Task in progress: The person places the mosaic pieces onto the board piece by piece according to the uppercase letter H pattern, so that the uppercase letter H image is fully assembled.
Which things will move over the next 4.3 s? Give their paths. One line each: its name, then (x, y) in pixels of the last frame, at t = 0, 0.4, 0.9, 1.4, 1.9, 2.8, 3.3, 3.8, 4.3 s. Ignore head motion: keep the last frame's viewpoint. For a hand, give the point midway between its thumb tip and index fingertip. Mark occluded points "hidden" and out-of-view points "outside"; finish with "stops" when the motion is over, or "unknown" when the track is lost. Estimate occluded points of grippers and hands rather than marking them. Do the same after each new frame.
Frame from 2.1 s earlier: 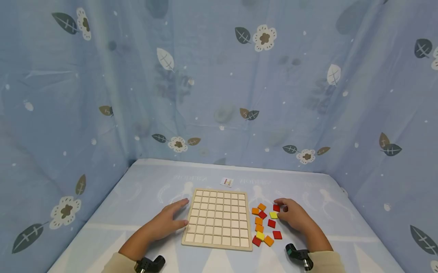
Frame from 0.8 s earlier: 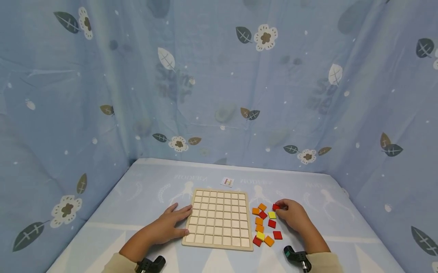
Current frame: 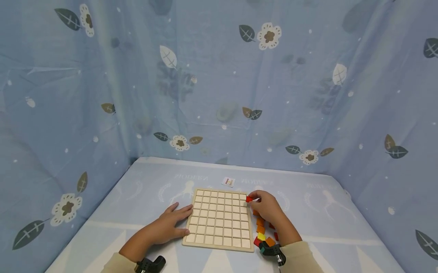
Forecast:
red square tile: (249, 199) (234, 198) (222, 197) (215, 197) stops
right hand: (246, 201) (230, 199) (218, 198) (211, 198) (210, 199) (213, 197) (227, 197) (243, 202) (258, 212)

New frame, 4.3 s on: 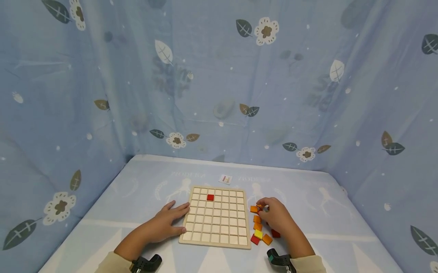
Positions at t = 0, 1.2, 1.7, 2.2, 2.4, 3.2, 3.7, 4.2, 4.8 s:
red square tile: (260, 212) (263, 213) (264, 213) (264, 215) (265, 215) (247, 203) (224, 201) (214, 201) (209, 204)
right hand: (255, 210) (260, 213) (260, 214) (263, 213) (265, 211) (246, 200) (223, 197) (211, 197) (208, 201)

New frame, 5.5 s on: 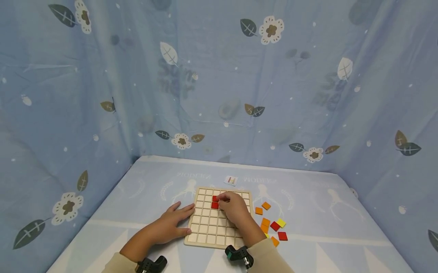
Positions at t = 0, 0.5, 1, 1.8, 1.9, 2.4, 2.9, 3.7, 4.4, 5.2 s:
red square tile: (275, 226) (275, 226) (275, 226) (275, 226) (275, 224) (275, 225) (275, 224) (258, 218) (235, 215) (215, 212)
right hand: (215, 201) (232, 202) (247, 206) (270, 224) (270, 225) (270, 228) (270, 227) (253, 219) (231, 216) (211, 214)

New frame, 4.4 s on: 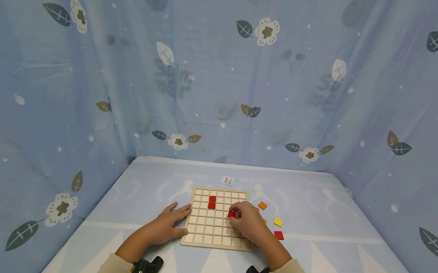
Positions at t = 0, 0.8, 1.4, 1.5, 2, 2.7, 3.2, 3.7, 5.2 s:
red square tile: (231, 215) (212, 212) stops
right hand: (228, 216) (208, 214) (206, 207) (207, 205) (207, 205) (211, 203) (238, 212) (264, 230) (273, 238)

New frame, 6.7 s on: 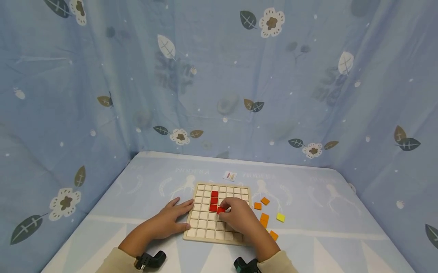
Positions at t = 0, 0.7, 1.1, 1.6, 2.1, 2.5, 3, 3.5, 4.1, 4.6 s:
red square tile: (220, 210) (212, 214) stops
red square tile: (260, 237) (260, 237) (260, 237) (260, 237) (260, 237) (260, 237) (260, 237) (261, 236) (261, 234) (253, 228)
right hand: (217, 213) (209, 216) (208, 218) (212, 216) (243, 216) (265, 231) (259, 238) (257, 240) (256, 236) (249, 232)

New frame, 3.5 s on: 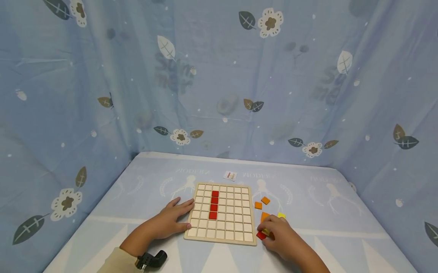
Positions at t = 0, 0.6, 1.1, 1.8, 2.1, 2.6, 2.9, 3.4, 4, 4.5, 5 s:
red square tile: (261, 235) (261, 232) (254, 227) (232, 217) (223, 213) (215, 213) (215, 217) (214, 217) (212, 221) stops
right hand: (258, 239) (257, 235) (250, 231) (228, 220) (219, 216) (209, 218) (210, 220) (209, 220) (208, 226) (208, 225) (228, 212)

